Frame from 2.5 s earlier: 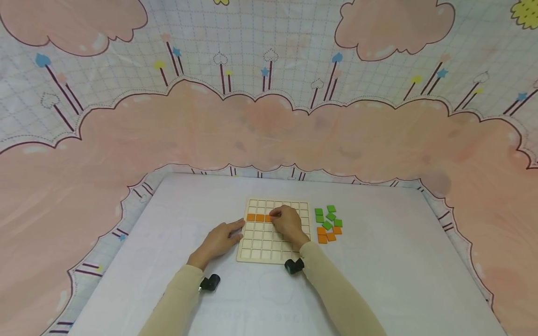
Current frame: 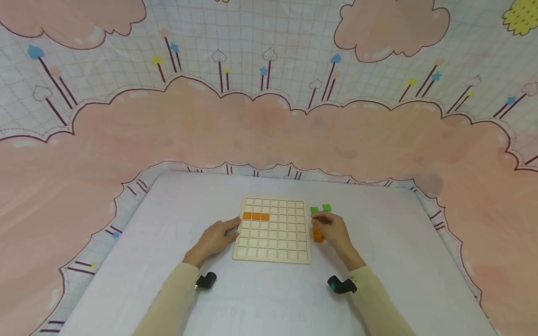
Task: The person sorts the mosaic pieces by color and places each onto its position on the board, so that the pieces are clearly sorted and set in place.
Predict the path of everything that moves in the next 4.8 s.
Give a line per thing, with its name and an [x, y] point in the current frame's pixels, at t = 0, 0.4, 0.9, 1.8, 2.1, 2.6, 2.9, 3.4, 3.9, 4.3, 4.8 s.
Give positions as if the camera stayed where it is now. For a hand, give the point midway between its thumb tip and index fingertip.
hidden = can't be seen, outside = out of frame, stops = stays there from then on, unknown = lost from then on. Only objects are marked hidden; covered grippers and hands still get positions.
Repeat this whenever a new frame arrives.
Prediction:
orange square tile: [333, 229] [333, 229] [333, 229] [332, 228] [331, 229] [332, 229] [332, 230] [332, 230] [334, 229] [333, 224] [323, 220]
right hand: [306, 219] [317, 220] [329, 223] [330, 227] [329, 228] [328, 231] [328, 232] [328, 232] [332, 229] [330, 224] [319, 219]

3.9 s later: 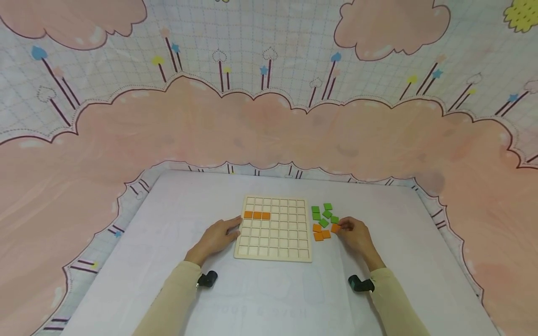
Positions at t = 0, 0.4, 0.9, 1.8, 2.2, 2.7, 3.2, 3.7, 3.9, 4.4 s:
orange square tile: [335, 228] [334, 223] [324, 219] [305, 218] [298, 217] [288, 217] [282, 216] [278, 215] stops
right hand: [333, 228] [331, 223] [320, 218] [301, 216] [295, 215] [285, 215] [278, 214] [274, 213] stops

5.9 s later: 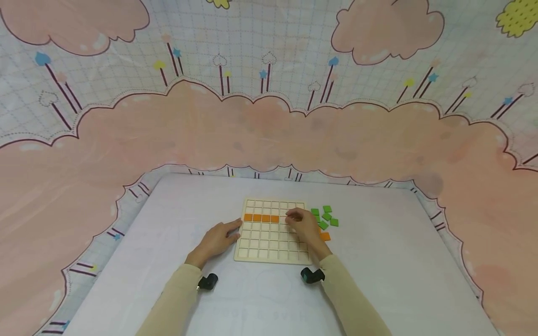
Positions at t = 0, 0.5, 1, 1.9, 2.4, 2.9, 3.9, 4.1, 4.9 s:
orange square tile: [326, 237] [326, 237] [326, 237] [326, 237] [326, 237] [325, 236] [328, 231] [326, 229] [316, 225]
right hand: [280, 217] [291, 217] [305, 221] [319, 229] [322, 233] [320, 236] [324, 230] [322, 227] [312, 223]

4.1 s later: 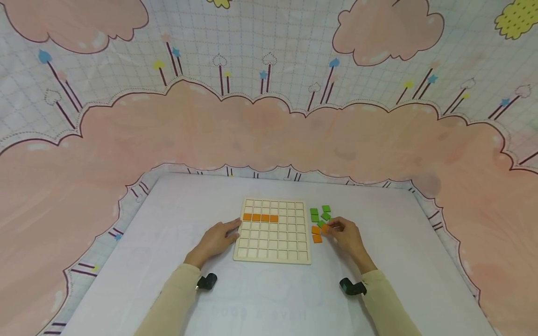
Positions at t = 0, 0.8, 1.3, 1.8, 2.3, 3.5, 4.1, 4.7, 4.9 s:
orange square tile: [325, 229] [315, 225] [307, 224] [298, 221] [290, 219] [284, 218] stops
right hand: [321, 227] [311, 223] [303, 222] [294, 219] [287, 215] [280, 216] [280, 217] [282, 214] [283, 212]

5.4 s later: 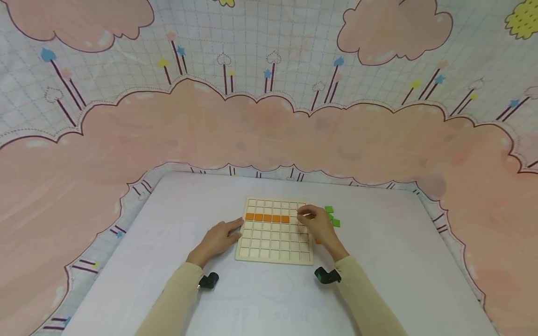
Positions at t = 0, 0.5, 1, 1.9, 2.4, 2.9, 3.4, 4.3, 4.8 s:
orange square tile: hidden hidden [318, 231] [318, 231] [318, 230] [319, 228] [323, 226] [318, 221] [310, 219]
right hand: [292, 214] [303, 216] [310, 221] [317, 229] [315, 231] [315, 229] [318, 226] [314, 221] [306, 218]

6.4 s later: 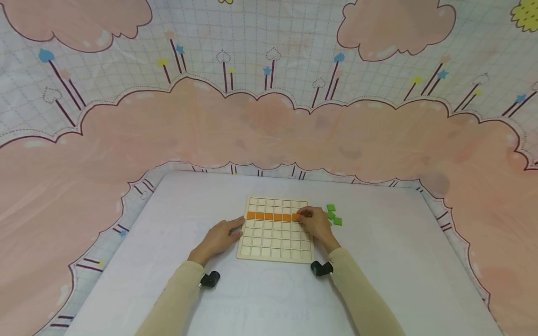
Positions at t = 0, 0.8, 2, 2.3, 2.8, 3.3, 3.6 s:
right hand: [291, 215] [291, 216] [306, 213] [312, 218] [319, 226] [320, 232] [320, 233]

